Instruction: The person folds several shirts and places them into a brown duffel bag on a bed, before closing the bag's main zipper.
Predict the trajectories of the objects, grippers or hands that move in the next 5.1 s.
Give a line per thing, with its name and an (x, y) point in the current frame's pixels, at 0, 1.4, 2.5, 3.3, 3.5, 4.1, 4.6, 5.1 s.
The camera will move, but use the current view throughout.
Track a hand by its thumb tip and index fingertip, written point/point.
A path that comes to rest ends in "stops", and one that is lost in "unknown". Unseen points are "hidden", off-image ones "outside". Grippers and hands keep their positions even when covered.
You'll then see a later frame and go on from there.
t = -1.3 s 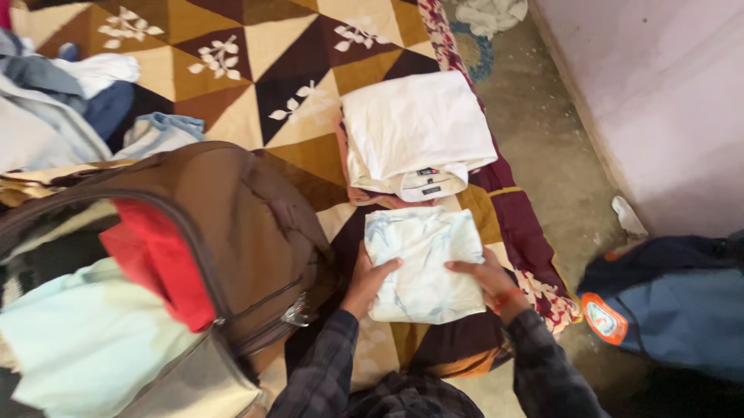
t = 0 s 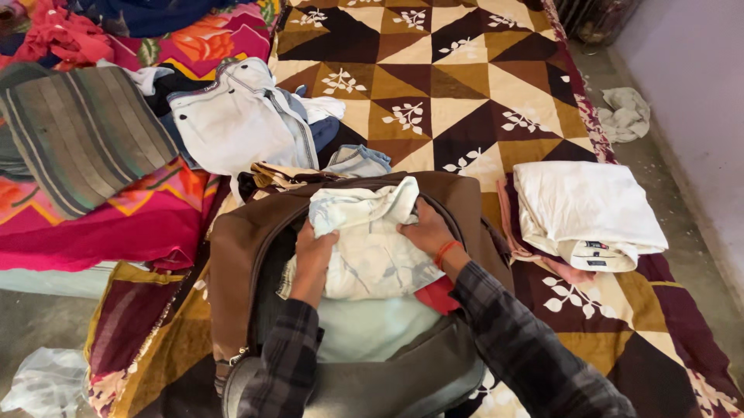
white shirt with pale blue pattern: (370, 242) (358, 227) (328, 222) (373, 212) (370, 212) (356, 230) stops
left hand: (336, 232)/(327, 212) (405, 228)/(385, 202) (398, 209)/(384, 188) (372, 233)/(358, 192) (377, 240)/(364, 201) (410, 237)/(399, 197) (503, 223)/(496, 178) (580, 225)/(566, 188)
right hand: (398, 225)/(407, 204) (418, 184)/(421, 188) (412, 204)/(417, 214) (370, 230)/(388, 202) (373, 222)/(396, 196) (398, 226)/(403, 205) (519, 205)/(509, 187) (604, 205)/(596, 195)

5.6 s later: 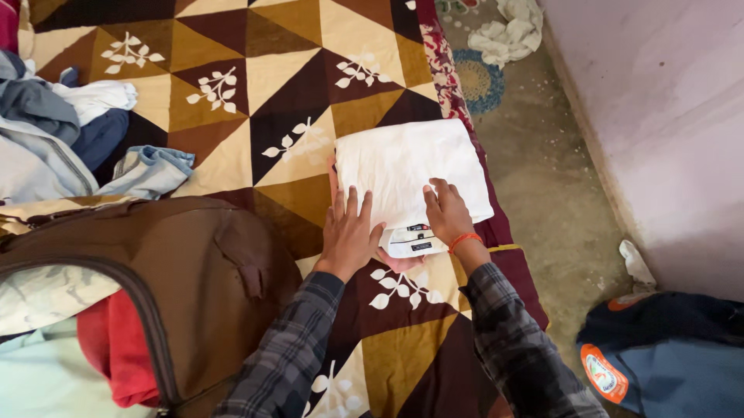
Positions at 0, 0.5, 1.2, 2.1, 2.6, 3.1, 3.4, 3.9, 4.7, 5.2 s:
cream collared shirt: (412, 182) (409, 185) (407, 191) (412, 212) (417, 276) (423, 328) (420, 320) (420, 337) (414, 316) (410, 281)
left hand: (383, 226)/(366, 192) (367, 227)/(349, 206) (352, 227)/(354, 228) (350, 252)/(352, 248) (354, 319)/(357, 308) (355, 370)/(355, 356) (355, 368)/(345, 351) (348, 413)/(369, 374) (344, 337)/(338, 332) (340, 267)/(329, 266)
right hand: (426, 188)/(431, 179) (457, 217)/(471, 197) (474, 220)/(479, 219) (479, 242)/(480, 240) (482, 309)/(484, 298) (487, 373)/(495, 361) (486, 371)/(487, 360) (502, 397)/(506, 366) (495, 319)/(495, 315) (474, 262)/(478, 258)

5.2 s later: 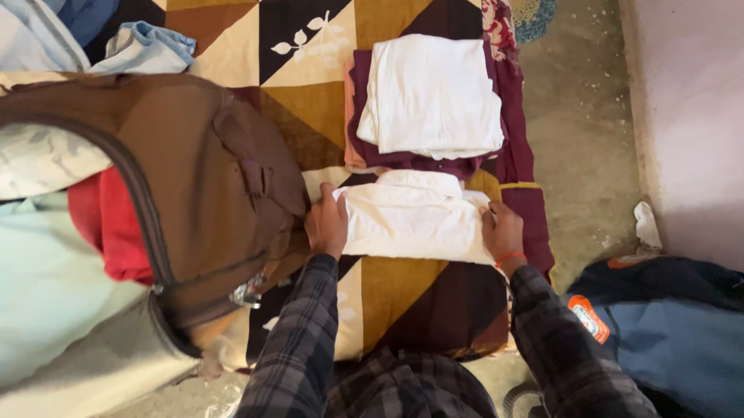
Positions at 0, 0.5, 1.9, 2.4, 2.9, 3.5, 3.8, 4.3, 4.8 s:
cream collared shirt: (414, 218) (412, 222) (418, 271) (384, 272) (47, 233) (80, 197) (65, 198) (56, 205) (116, 190)
brown duffel bag: (128, 226) (128, 226) (128, 226) (128, 226) (128, 226) (128, 226) (128, 226) (170, 214) (153, 218)
left hand: (343, 194)/(332, 191) (346, 206)/(333, 196) (359, 278)/(349, 246) (287, 318)/(266, 254) outside outside outside (166, 204)/(151, 146) (216, 147)/(207, 100)
right hand: (483, 208)/(488, 205) (479, 202)/(484, 199) (479, 277)/(477, 253) (487, 265)/(482, 230) (184, 194)/(172, 140) (194, 169)/(197, 129) (182, 167)/(195, 137) (216, 136)/(215, 116) (184, 138)/(172, 119)

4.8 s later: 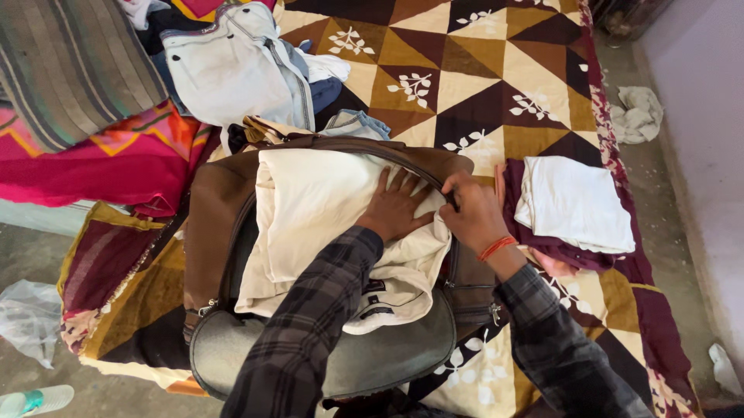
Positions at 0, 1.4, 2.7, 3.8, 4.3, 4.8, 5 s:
cream collared shirt: (339, 232) (336, 238) (346, 235) (352, 236) (346, 249) (343, 246) (350, 246)
brown duffel bag: (343, 261) (329, 257) (315, 287) (346, 260) (348, 264) stops
left hand: (434, 216)/(430, 183) (413, 303)/(447, 268) (301, 355)/(285, 343) (244, 201)/(241, 192) (241, 210)/(239, 201) (342, 270)/(325, 214) (345, 270)/(328, 217)
right hand: (446, 206)/(449, 192) (449, 278)/(465, 258) (313, 300)/(296, 282) (279, 221)/(281, 183) (276, 208)/(293, 173) (344, 235)/(348, 196) (358, 239)/(362, 198)

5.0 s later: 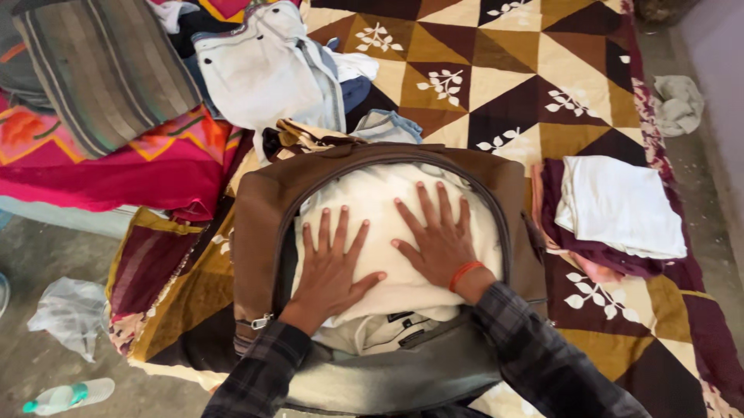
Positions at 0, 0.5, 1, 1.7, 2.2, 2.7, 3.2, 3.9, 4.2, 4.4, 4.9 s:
cream collared shirt: (389, 250) (393, 245) (391, 243) (379, 237) (375, 229) (371, 228) (354, 251) stops
white folded garment: (620, 208) (620, 208) (620, 208) (620, 208) (620, 208) (620, 208) (620, 208) (620, 208) (620, 208) (607, 214) (584, 220)
brown duffel bag: (387, 269) (387, 269) (387, 269) (378, 263) (371, 256) (367, 250) (328, 262) stops
left hand: (384, 274)/(365, 220) (431, 288)/(412, 230) (440, 301)/(413, 227) (447, 287)/(477, 276) (446, 289)/(462, 279) (461, 290)/(489, 262) (503, 290)/(494, 275) (529, 331)/(518, 306) (592, 309)/(578, 285) (597, 290)/(584, 264) (545, 240)/(533, 221)
right hand: (395, 242)/(399, 200) (419, 257)/(426, 218) (444, 290)/(443, 261) (451, 314)/(461, 305) (449, 318)/(466, 314) (449, 322)/(461, 324) (549, 351)/(540, 325) (678, 353)/(672, 312) (647, 311)/(652, 277) (634, 284)/(641, 260) (610, 265)/(621, 247)

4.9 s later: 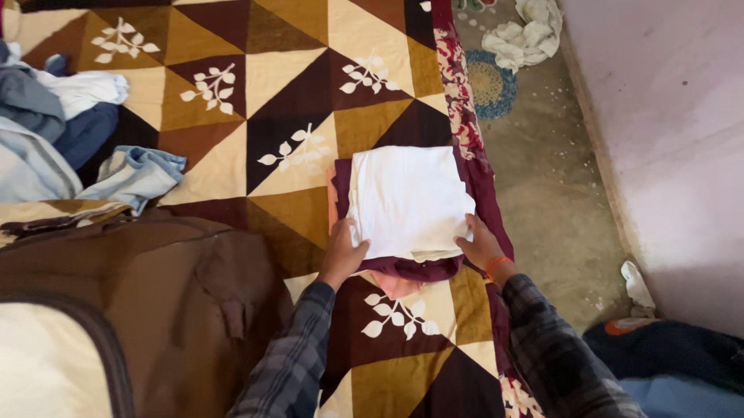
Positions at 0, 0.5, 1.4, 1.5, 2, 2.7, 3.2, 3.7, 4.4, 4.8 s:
white folded garment: (410, 203) (408, 205) (412, 290) (414, 306) (414, 372) outside (439, 343) (427, 327) (428, 354) (426, 352)
left hand: (368, 240)/(353, 220) (379, 238)/(362, 236) (364, 326)/(360, 311) (362, 339)/(364, 320) (361, 413)/(360, 393) outside/(355, 417) (380, 327)/(380, 318) (374, 329)/(371, 319) (369, 334)/(366, 320) (365, 345)/(357, 348)
right hand: (456, 238)/(468, 214) (446, 226)/(459, 219) (459, 315)/(476, 300) (459, 330)/(472, 316) (461, 405)/(460, 392) outside/(497, 411) (501, 313)/(487, 311) (481, 329)/(479, 313) (479, 327)/(475, 321) (482, 336)/(488, 342)

